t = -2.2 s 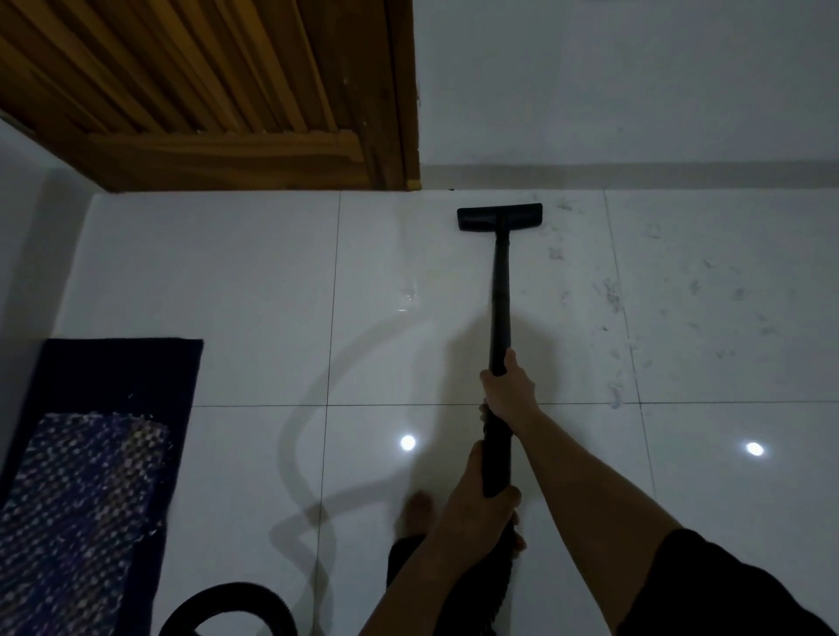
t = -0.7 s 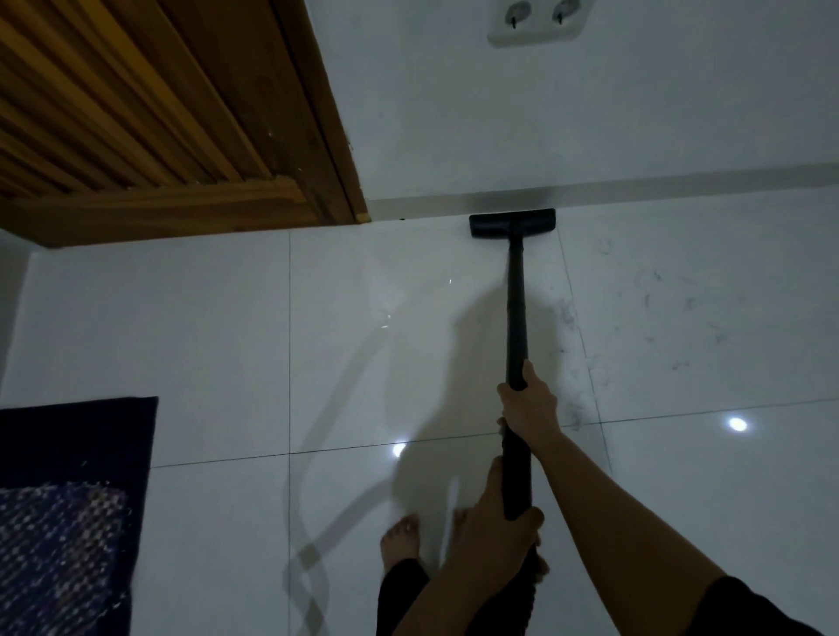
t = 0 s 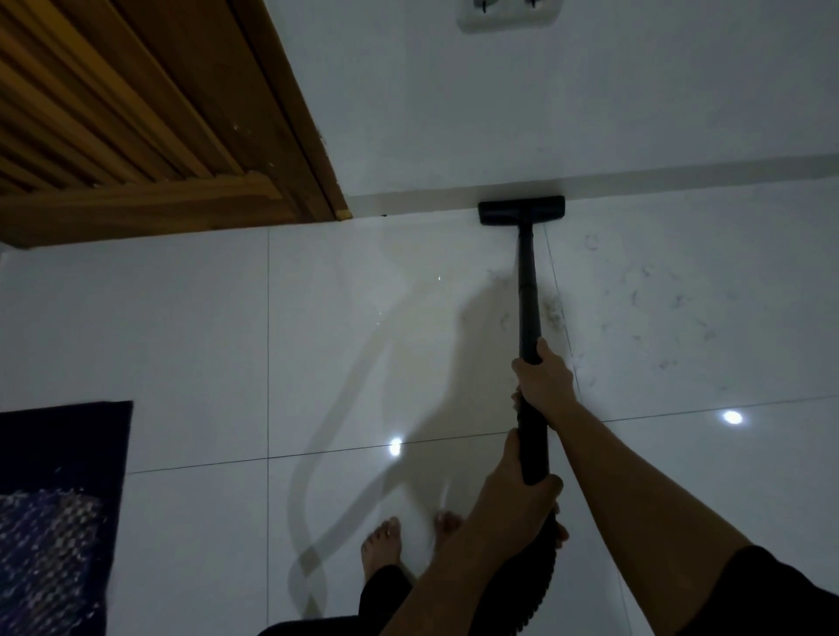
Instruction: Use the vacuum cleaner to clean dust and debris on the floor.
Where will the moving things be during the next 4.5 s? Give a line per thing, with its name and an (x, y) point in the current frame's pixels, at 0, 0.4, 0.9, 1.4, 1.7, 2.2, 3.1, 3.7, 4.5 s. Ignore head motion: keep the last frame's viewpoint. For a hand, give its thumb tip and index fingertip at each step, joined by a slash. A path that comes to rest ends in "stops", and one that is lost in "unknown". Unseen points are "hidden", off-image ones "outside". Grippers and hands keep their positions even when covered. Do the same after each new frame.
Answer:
black vacuum tube with hose and floor nozzle: (530, 328) (539, 331) (547, 367) (543, 436) (521, 478) (483, 548) (552, 559) (592, 498) (610, 552)
left hand: (556, 482)/(543, 424) (562, 494)/(551, 430) (579, 548)/(564, 481) outside/(564, 587) outside outside outside outside outside
right hand: (514, 363)/(524, 346) (521, 371)/(532, 350) (530, 402)/(540, 381) (521, 462)/(537, 430) (499, 501)/(514, 465) (471, 555)/(487, 512) (534, 565)/(547, 523) (564, 511)/(579, 470) (576, 564)/(591, 516)

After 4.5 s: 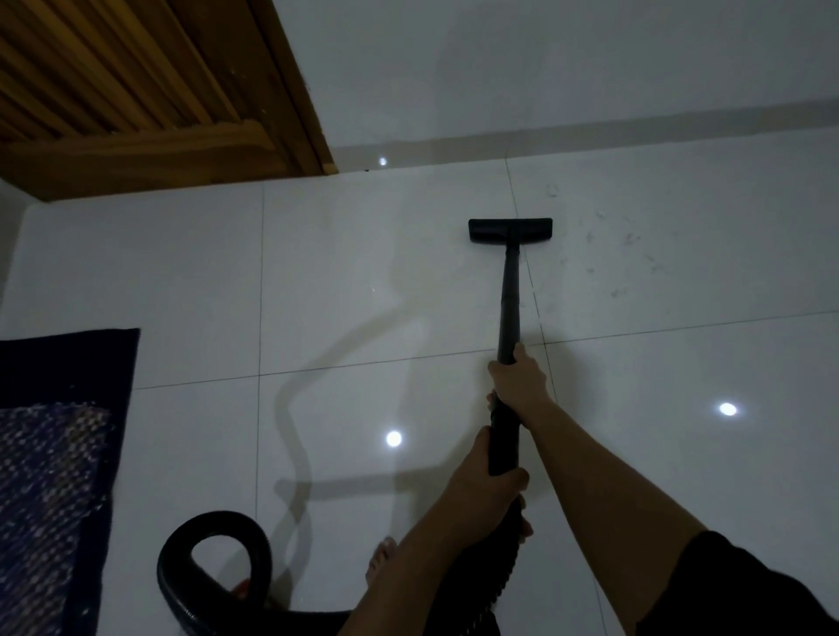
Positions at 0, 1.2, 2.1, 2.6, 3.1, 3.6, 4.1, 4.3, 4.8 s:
black vacuum tube with hose and floor nozzle: (509, 333) (474, 475) (496, 542) (426, 610) (354, 594) (407, 576) (507, 632) (537, 616) (607, 545)
left hand: (526, 476)/(521, 437) outside/(475, 622) outside outside outside outside outside outside outside
right hand: (493, 368)/(511, 343) (463, 488)/(482, 462) (483, 547)/(499, 523) (420, 603)/(441, 570) (356, 591)/(379, 557) (402, 581)/(423, 553) (486, 635)/(511, 602) (510, 626)/(533, 593) (565, 563)/(593, 530)

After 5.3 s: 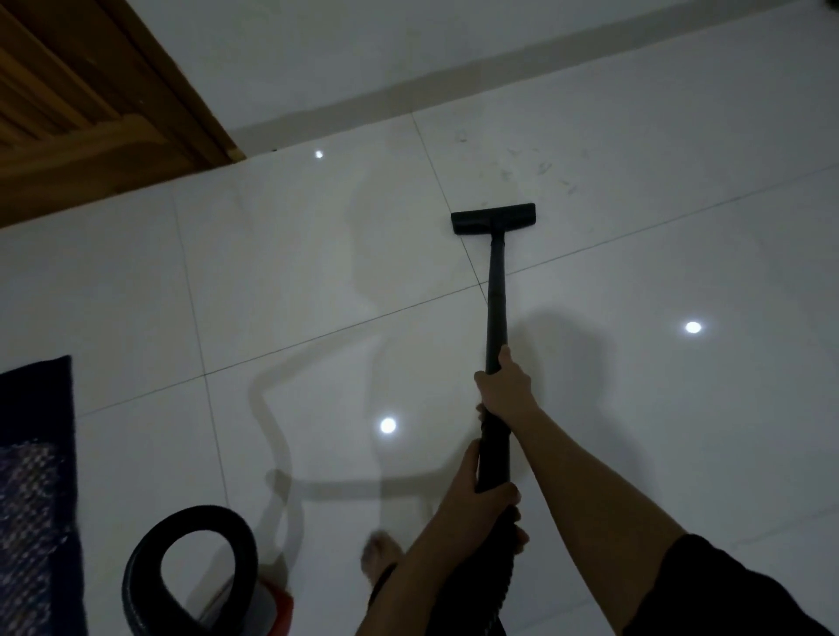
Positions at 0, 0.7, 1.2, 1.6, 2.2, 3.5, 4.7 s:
black vacuum tube with hose and floor nozzle: (497, 336) (445, 228) (450, 173) (462, 150) (460, 127) (525, 150) (571, 185)
left hand: (523, 493)/(512, 435) (459, 334)/(452, 297) (473, 258)/(458, 235) (477, 230)/(468, 211) (468, 198)/(465, 183) (536, 228)/(534, 203) (571, 265)/(570, 244)
right hand: (479, 376)/(505, 344) (436, 275)/(461, 248) (443, 222)/(462, 199) (453, 201)/(470, 181) (450, 173)/(469, 154) (508, 199)/(529, 180) (549, 227)/(573, 212)

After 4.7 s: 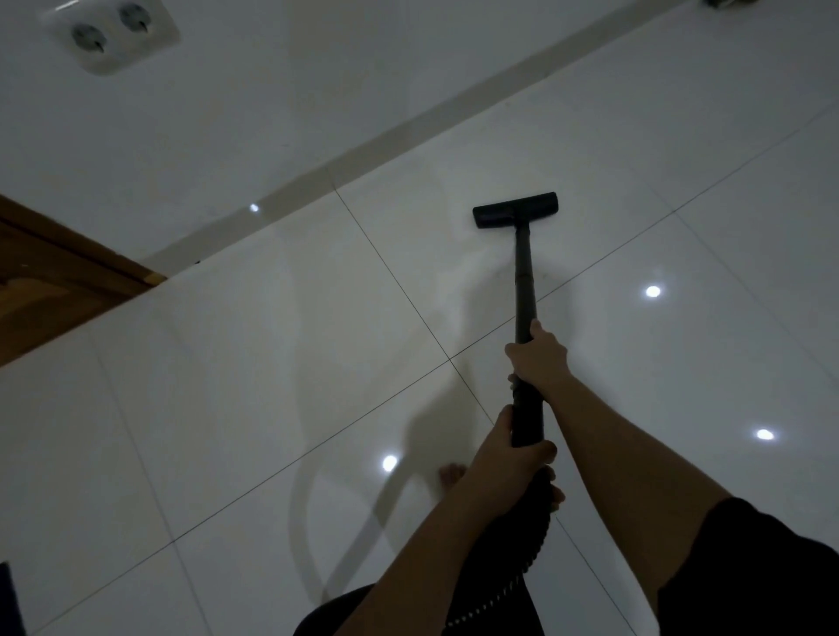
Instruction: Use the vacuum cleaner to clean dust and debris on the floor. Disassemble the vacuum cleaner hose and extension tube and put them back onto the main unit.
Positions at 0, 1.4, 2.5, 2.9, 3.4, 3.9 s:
black vacuum tube with hose and floor nozzle: (526, 315) (611, 463) (553, 613) outside outside outside
left hand: (556, 452)/(544, 407) outside/(654, 605) outside outside outside unknown
right hand: (512, 349)/(531, 319) (584, 490)/(597, 450) (500, 589)/(531, 526) outside outside outside

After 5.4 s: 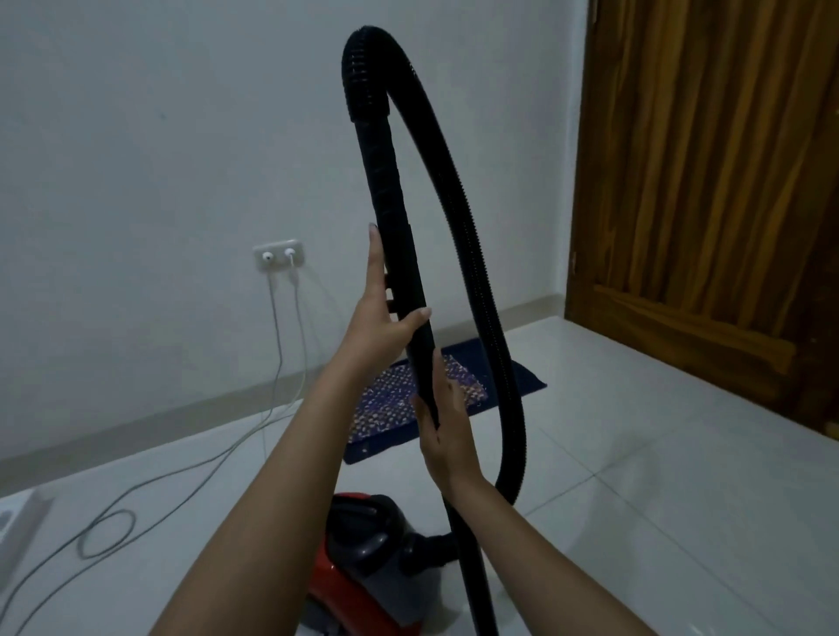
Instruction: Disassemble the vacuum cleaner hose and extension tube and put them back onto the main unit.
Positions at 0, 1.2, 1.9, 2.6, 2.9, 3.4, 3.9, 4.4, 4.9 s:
black vacuum tube with hose and floor nozzle: (421, 348) (368, 391) (333, 412) (354, 453) (357, 457) (367, 457) (371, 472) (368, 468) (370, 459)
left hand: (431, 306)/(374, 221) (359, 342)/(297, 290) (323, 374)/(252, 332) (341, 436)/(274, 417) (304, 454)/(273, 439) (295, 525)/(293, 527) (297, 526)/(293, 523) (297, 524)/(292, 522) (288, 500)/(295, 499)
right hand: (416, 392)/(437, 347) (387, 394)/(396, 354) (337, 446)/(361, 392) (376, 489)/(379, 437) (378, 485)/(380, 439) (380, 472)/(382, 434) (377, 478)/(372, 443) (375, 476)/(372, 442) (374, 469)/(374, 434)

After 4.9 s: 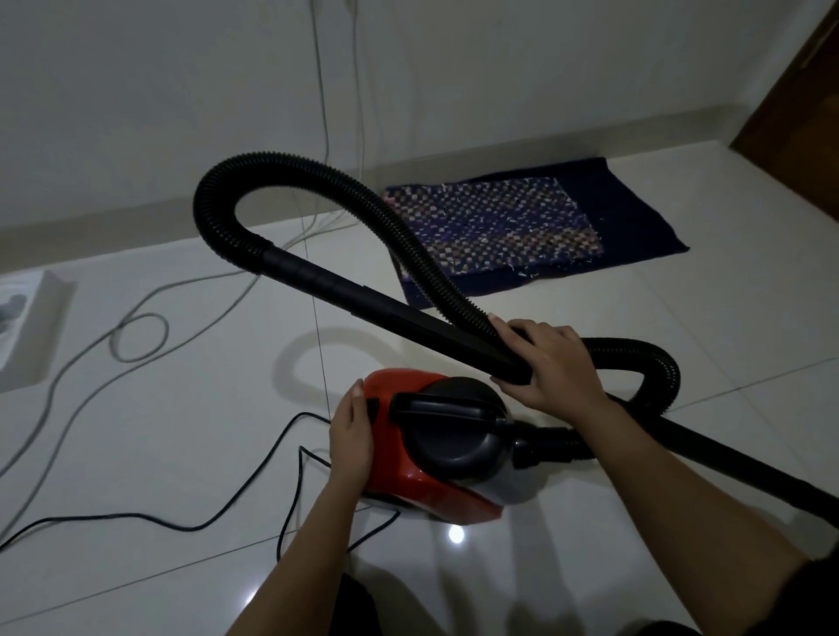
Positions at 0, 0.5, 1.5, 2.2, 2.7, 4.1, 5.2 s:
black vacuum tube with hose and floor nozzle: (485, 357) (500, 347) (506, 312) outside outside outside outside
red and black vacuum cleaner main unit: (446, 443) (437, 444) (440, 445) (473, 226) (427, 133) (435, 211) (435, 217)
left hand: (357, 387)/(364, 378) (447, 416)/(437, 379) (466, 402)/(461, 383) (540, 81)/(545, 59) outside (461, 130)/(456, 123) (447, 138)/(446, 130)
right hand: (493, 376)/(493, 318) (504, 369)/(506, 308) (506, 332)/(511, 277) outside outside outside outside

